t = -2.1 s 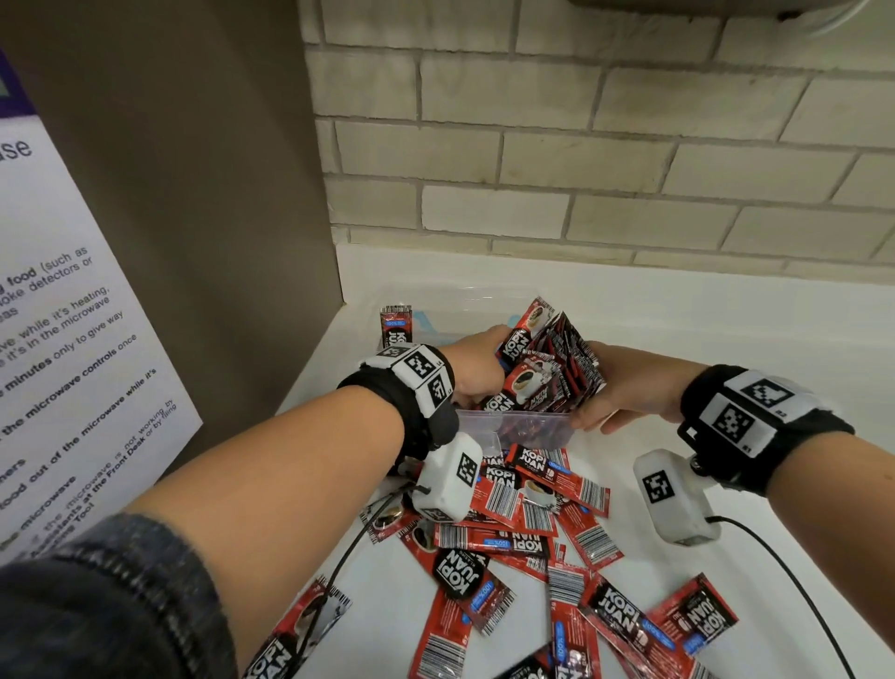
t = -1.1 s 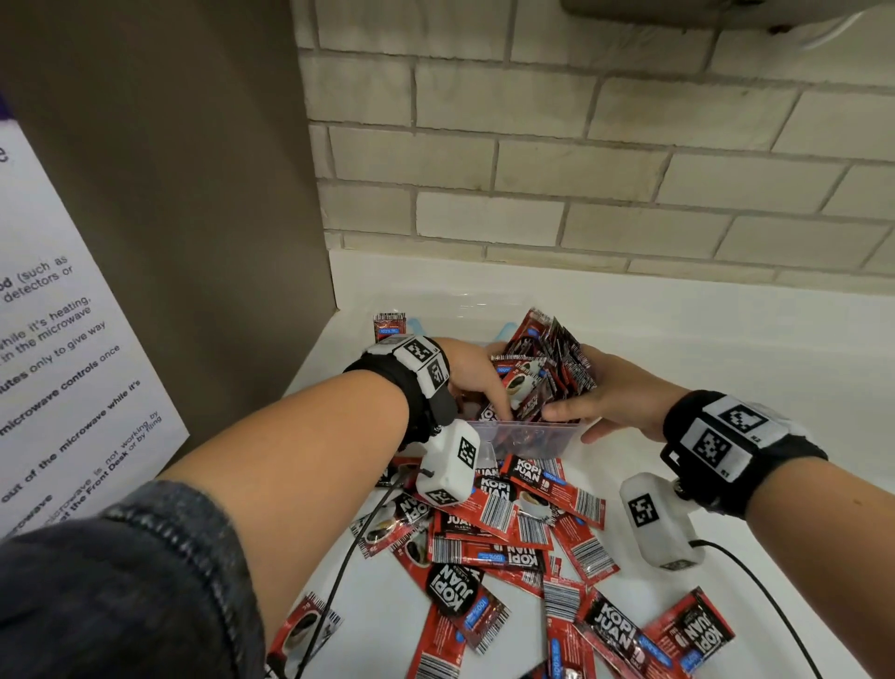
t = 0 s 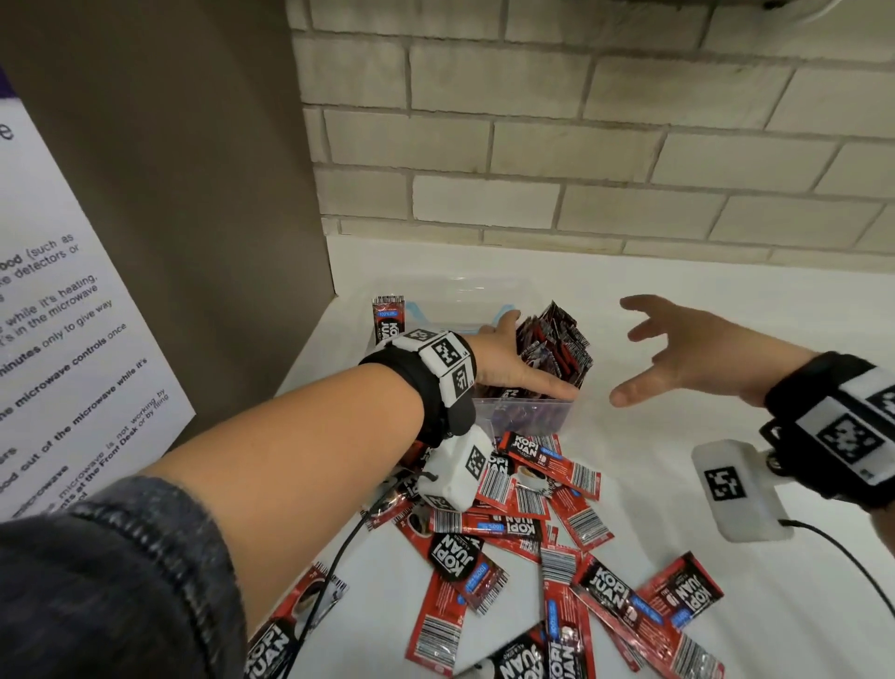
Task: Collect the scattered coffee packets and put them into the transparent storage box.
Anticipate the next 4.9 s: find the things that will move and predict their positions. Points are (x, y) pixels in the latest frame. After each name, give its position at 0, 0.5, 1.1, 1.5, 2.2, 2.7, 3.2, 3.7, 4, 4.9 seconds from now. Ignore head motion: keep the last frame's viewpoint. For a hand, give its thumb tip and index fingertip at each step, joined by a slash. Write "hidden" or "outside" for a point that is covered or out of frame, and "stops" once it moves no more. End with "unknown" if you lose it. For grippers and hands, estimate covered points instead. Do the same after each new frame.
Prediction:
large bundle of red coffee packets: (551, 350) (553, 354) (531, 371) stops
small handful of red coffee packets: hidden hidden hidden (267, 482) (320, 492) (322, 488) (306, 494) (299, 466) (286, 408) (467, 257)
handful of red coffee packets: hidden hidden (466, 478) (467, 479) (469, 475) (439, 477) (425, 459) (414, 454) (416, 458) (591, 327)
bunch of red coffee packets: hidden hidden hidden hidden (443, 558) (415, 548) (462, 529) stops
left hand: (576, 396)/(512, 314) (555, 423)/(504, 317) (419, 561)/(410, 425) outside (352, 565)/(342, 413) (352, 580)/(356, 442) (324, 530)/(336, 415) (310, 474)/(304, 429) (313, 417)/(303, 360) (484, 263)/(463, 219)
right hand: (607, 404)/(613, 305) outside/(583, 529) (536, 626)/(506, 504) outside (541, 597)/(475, 458) (458, 578)/(415, 462) (492, 494)/(447, 465) (468, 507)/(445, 462) (501, 467)/(462, 448) (577, 342)/(577, 312)

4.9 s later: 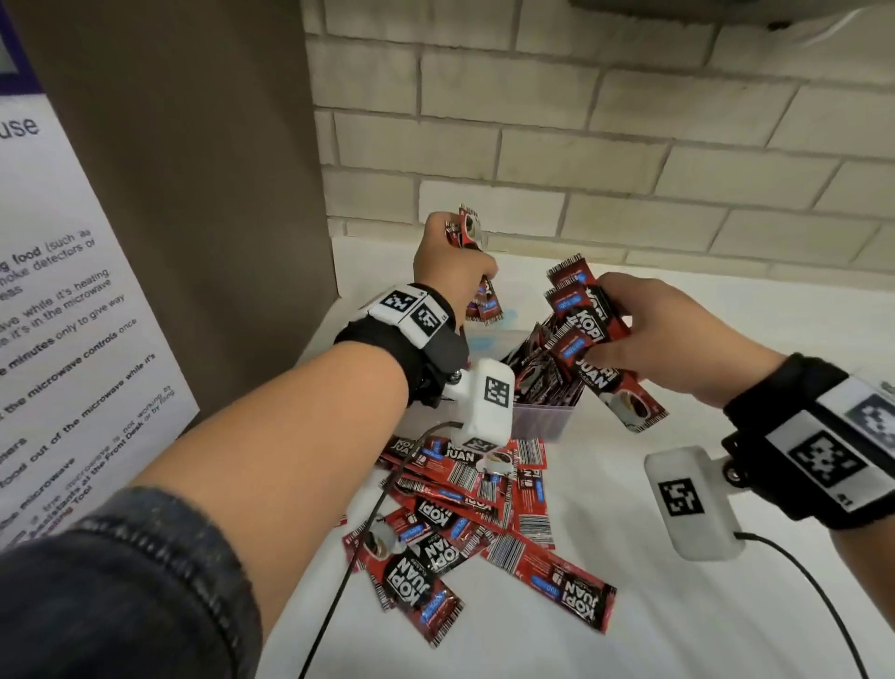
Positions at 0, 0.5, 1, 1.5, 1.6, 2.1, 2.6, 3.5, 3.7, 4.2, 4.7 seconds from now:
small handful of red coffee packets: (473, 263) (480, 293) (451, 321) (451, 321) hidden hidden hidden hidden hidden hidden hidden
handful of red coffee packets: (594, 336) (593, 329) (596, 323) (493, 311) (468, 334) (418, 384) (432, 385) stops
bunch of red coffee packets: (461, 532) (461, 532) (461, 532) (461, 532) (461, 532) (461, 532) (461, 532) (441, 520) (443, 506) (441, 495) (437, 490)
left hand: (489, 270)/(470, 226) (497, 321)/(487, 271) (535, 317)/(519, 315) (434, 271)/(448, 302) (425, 273)/(436, 311) (448, 276)/(433, 334) (463, 294)/(462, 338) (379, 630)/(453, 461) (378, 588)/(435, 438) (397, 543)/(419, 473) (393, 502)/(407, 463)
right hand: (579, 350)/(581, 320) (578, 341)/(577, 311) (581, 335)/(580, 304) (511, 309)/(493, 292) (491, 330)/(480, 323) (438, 380)/(429, 369) (464, 346)/(457, 323) (525, 557)/(498, 528) (487, 541)/(460, 476) (479, 530)/(461, 476) (465, 530)/(470, 481)

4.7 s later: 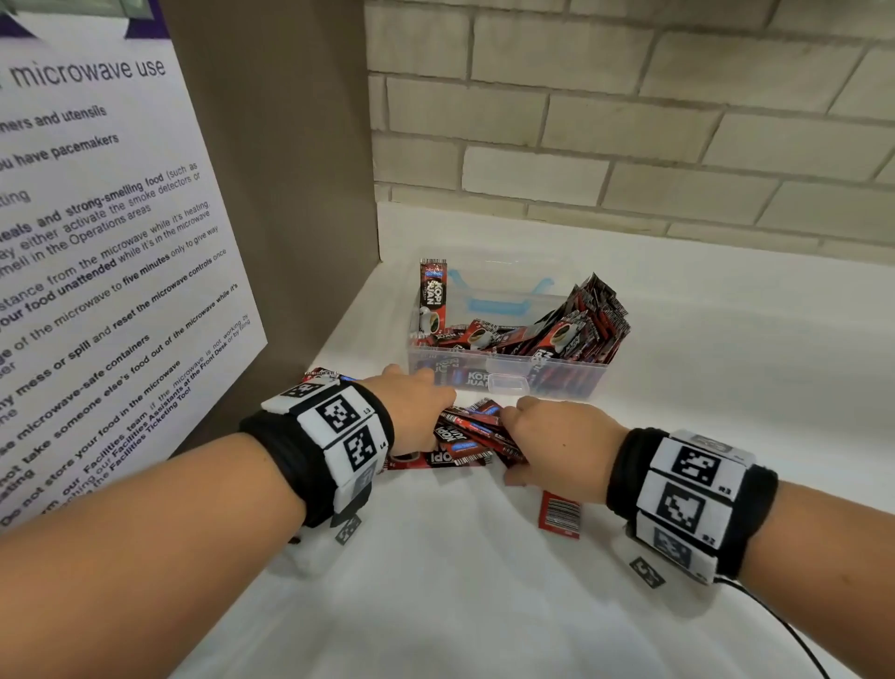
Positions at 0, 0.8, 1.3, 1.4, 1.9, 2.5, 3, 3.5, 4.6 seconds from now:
bunch of red coffee packets: (473, 434) (533, 288) (505, 297) (506, 307) (499, 326) stops
handful of red coffee packets: hidden (561, 462) (561, 462) (561, 462) (561, 462) (555, 470) (531, 475) (545, 414) (511, 464)
red coffee packet: hidden hidden hidden hidden hidden (369, 460) (386, 463) (367, 468) (482, 292)
few red coffee packets: hidden (437, 462) (437, 462) (437, 462) (437, 462) (437, 462) (440, 456) (447, 476) (447, 476)
left hand: (433, 439)/(445, 409) (478, 314)/(471, 318) (484, 328)/(474, 317) (489, 341)/(472, 327) (445, 302)/(458, 275) (335, 460)/(388, 382) (381, 495)/(402, 420) (391, 490)/(382, 450) (512, 290)/(504, 270)
right hand: (499, 467)/(504, 426) (554, 291)/(587, 291) (516, 304)/(534, 290) (519, 310)/(530, 294) (542, 339)/(510, 314) (589, 540)/(493, 429) (544, 496)/(504, 427) (529, 441)/(532, 412) (511, 471)/(517, 459)

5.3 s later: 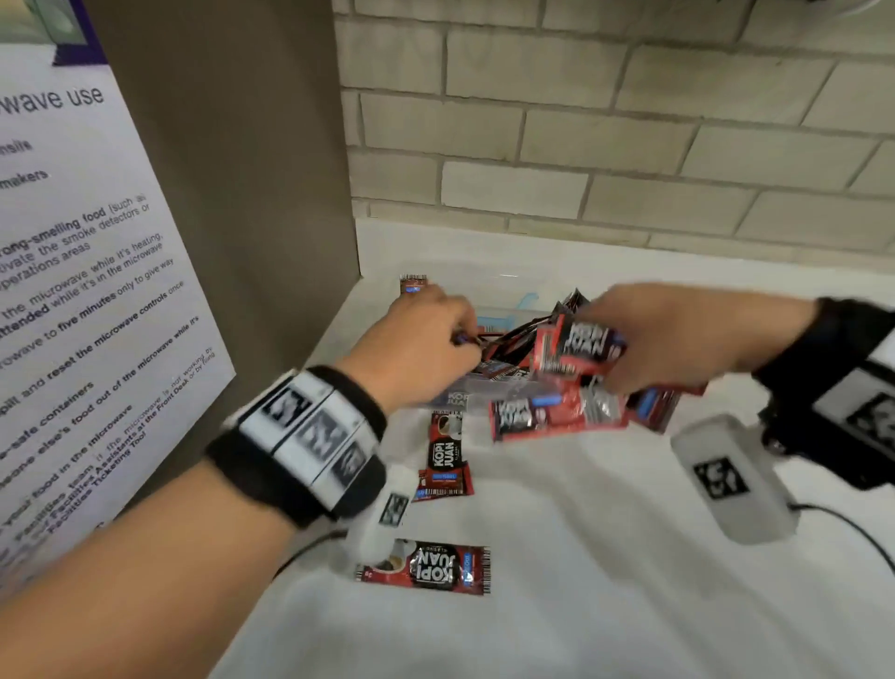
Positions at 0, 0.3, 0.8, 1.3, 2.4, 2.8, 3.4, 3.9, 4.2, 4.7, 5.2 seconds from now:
large bundle of red coffee packets: (557, 319) (557, 319) (557, 319) (557, 319) (557, 319) (557, 319) (554, 357) (544, 358) (533, 359) (533, 362) (530, 369)
handful of red coffee packets: (580, 375) (518, 280) (450, 346) (449, 353) (469, 356) hidden hidden hidden hidden hidden hidden
few red coffee packets: (436, 511) (446, 517) (446, 510) (451, 496) (489, 318) (461, 352) (471, 347) (476, 355) (479, 363) (482, 358) (478, 336)
left hand: (473, 347)/(476, 327) (438, 604)/(479, 458) (434, 578)/(451, 488) (433, 540)/(453, 432) (459, 337)/(480, 323) (467, 335)/(479, 326) (506, 373)/(472, 339) (483, 392)/(471, 347) (478, 394)/(471, 353) (463, 390)/(465, 359) (459, 366)/(461, 323)
right hand: (599, 393)/(583, 379) (539, 289)/(526, 270) (471, 349)/(454, 331) (476, 352)/(463, 328) (588, 343)/(580, 340) (599, 330)/(589, 331) (499, 349)/(501, 339) (517, 372)/(512, 365) (548, 411)/(516, 371) (536, 405)/(507, 376) (533, 403)/(498, 362)

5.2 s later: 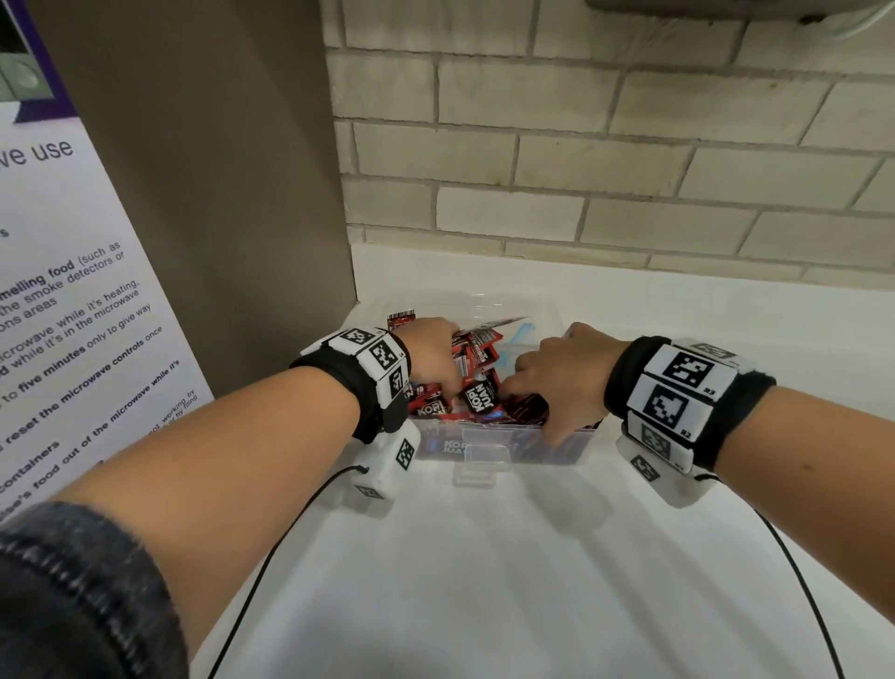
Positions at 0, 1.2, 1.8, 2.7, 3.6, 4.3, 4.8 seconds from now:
large bundle of red coffee packets: (524, 406) (558, 402) (555, 408) (554, 437) (563, 419) (561, 407) (566, 393)
few red coffee packets: (473, 367) (475, 371) (481, 391) (471, 404) (489, 393) hidden hidden
left hand: (454, 397)/(456, 350) (485, 420)/(504, 388) (479, 445)/(509, 417) (472, 463)/(487, 443) (469, 456)/(493, 424) (504, 462)/(533, 423) (528, 446)/(554, 388)
right hand: (530, 438)/(494, 393) (509, 355)/(531, 380) (505, 391)/(522, 347) (513, 399)/(509, 409) (562, 365)/(543, 384) (606, 468)/(564, 359) (586, 440)/(568, 347)

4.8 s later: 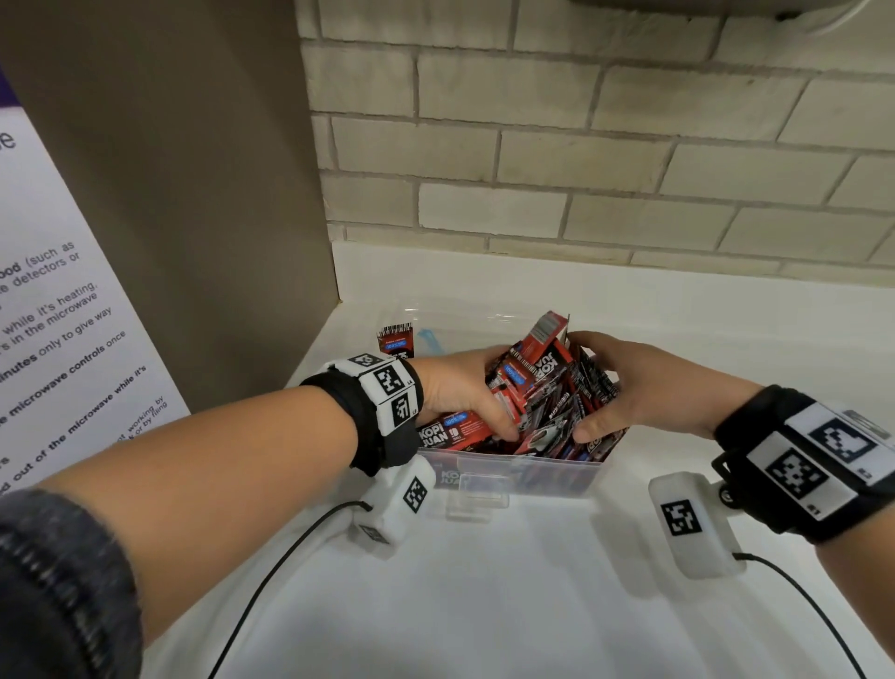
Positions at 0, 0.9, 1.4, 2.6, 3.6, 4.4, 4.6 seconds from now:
large bundle of red coffee packets: (551, 392) (559, 409) (557, 406) (558, 398) (557, 394) (541, 411) (540, 413)
left hand: (513, 446)/(538, 386) (481, 511)/(499, 444) (488, 514)/(506, 435) (530, 481)/(574, 444) (523, 465)/(562, 418) (561, 473)/(555, 423) (522, 481)/(542, 436)
right hand: (571, 439)/(552, 345) (611, 499)/(557, 365) (597, 485)/(566, 344) (575, 480)/(554, 349) (578, 468)/(568, 323) (511, 452)/(476, 365) (510, 427)/(489, 388)

